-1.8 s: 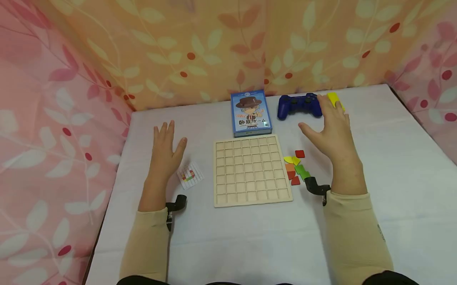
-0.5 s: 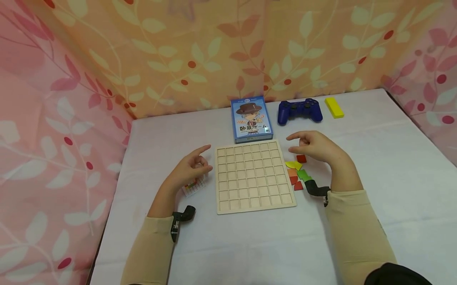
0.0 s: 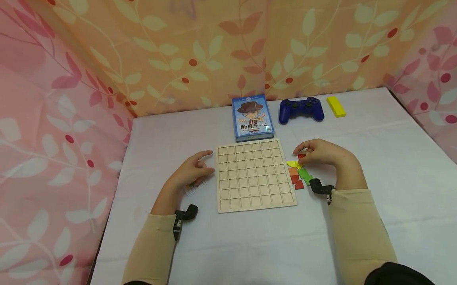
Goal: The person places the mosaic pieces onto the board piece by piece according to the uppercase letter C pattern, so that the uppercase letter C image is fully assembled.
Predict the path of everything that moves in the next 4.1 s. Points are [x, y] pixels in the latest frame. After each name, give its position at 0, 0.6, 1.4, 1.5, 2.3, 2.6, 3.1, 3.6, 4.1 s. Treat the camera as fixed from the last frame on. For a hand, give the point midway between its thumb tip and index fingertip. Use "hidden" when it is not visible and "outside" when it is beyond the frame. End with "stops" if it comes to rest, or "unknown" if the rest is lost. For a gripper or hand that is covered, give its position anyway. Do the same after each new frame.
yellow quarter-circle mosaic piece: [291, 164] [289, 164] hidden hidden [291, 155] [288, 150] [290, 151] [290, 150] [290, 139]
right hand: [296, 159] [289, 165] [291, 158] [292, 158] [292, 153] [290, 151] [287, 153] [287, 151] [287, 140]

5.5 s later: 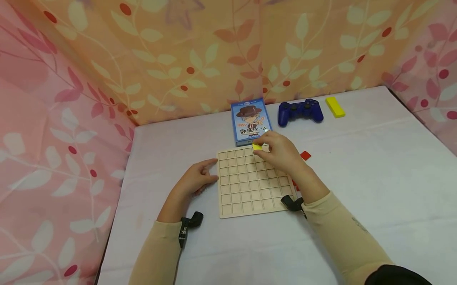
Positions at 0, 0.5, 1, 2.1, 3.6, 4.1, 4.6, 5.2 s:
yellow quarter-circle mosaic piece: [256, 147] [255, 155] [257, 157] stops
right hand: [253, 148] [252, 156] [254, 158] [255, 158] [281, 131] [305, 124] [313, 133] [308, 153]

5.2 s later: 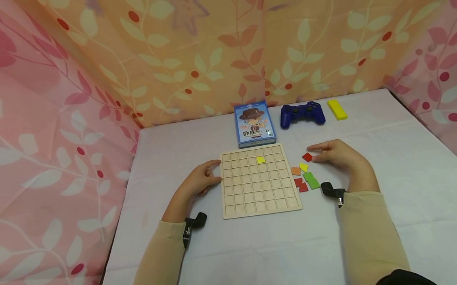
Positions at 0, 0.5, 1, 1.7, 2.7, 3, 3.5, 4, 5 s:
red square mosaic piece: [307, 158] [307, 157] [308, 150] [299, 134] [265, 140] [254, 147] [249, 155] [251, 158] [252, 161]
right hand: [310, 154] [309, 156] [309, 150] [301, 135] [266, 141] [254, 148] [249, 155] [250, 157] [253, 160]

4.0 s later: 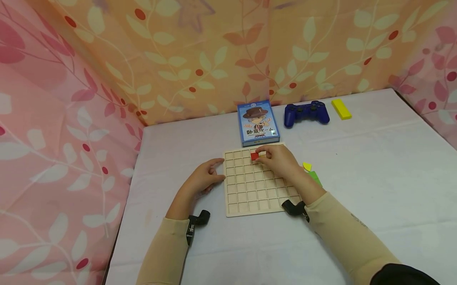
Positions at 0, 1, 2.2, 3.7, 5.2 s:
yellow quarter-circle mosaic piece: [308, 166] [308, 166] [308, 166] [308, 166] [306, 157]
right hand: [254, 156] [256, 159] [260, 145] [305, 154] [308, 156]

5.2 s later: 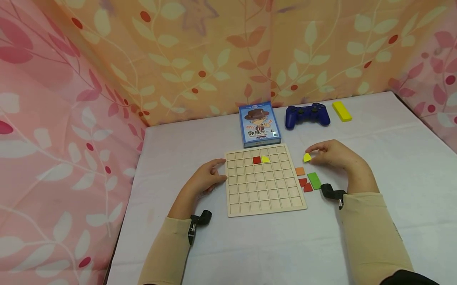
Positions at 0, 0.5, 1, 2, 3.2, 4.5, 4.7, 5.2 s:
yellow quarter-circle mosaic piece: [307, 158] [306, 145] [291, 139] [248, 148] [248, 161] stops
right hand: [309, 157] [307, 145] [293, 139] [249, 147] [249, 161] [249, 152] [252, 150] [271, 151]

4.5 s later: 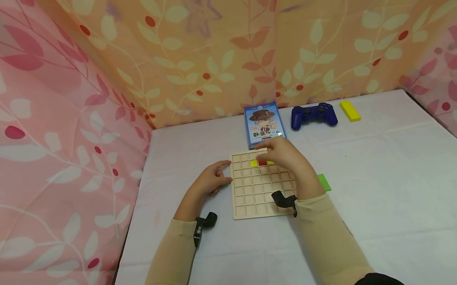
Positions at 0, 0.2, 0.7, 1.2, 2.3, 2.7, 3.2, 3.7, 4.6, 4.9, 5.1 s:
green square mosaic piece: [321, 178] [321, 178] [321, 178] [321, 178] [316, 168] [315, 163] [312, 152] [302, 146] [273, 151] [265, 155] [259, 159]
right hand: [254, 154] [257, 151] [277, 153] [310, 162] [319, 169] [318, 164] [316, 153] [306, 145] [277, 151] [267, 155] [261, 159]

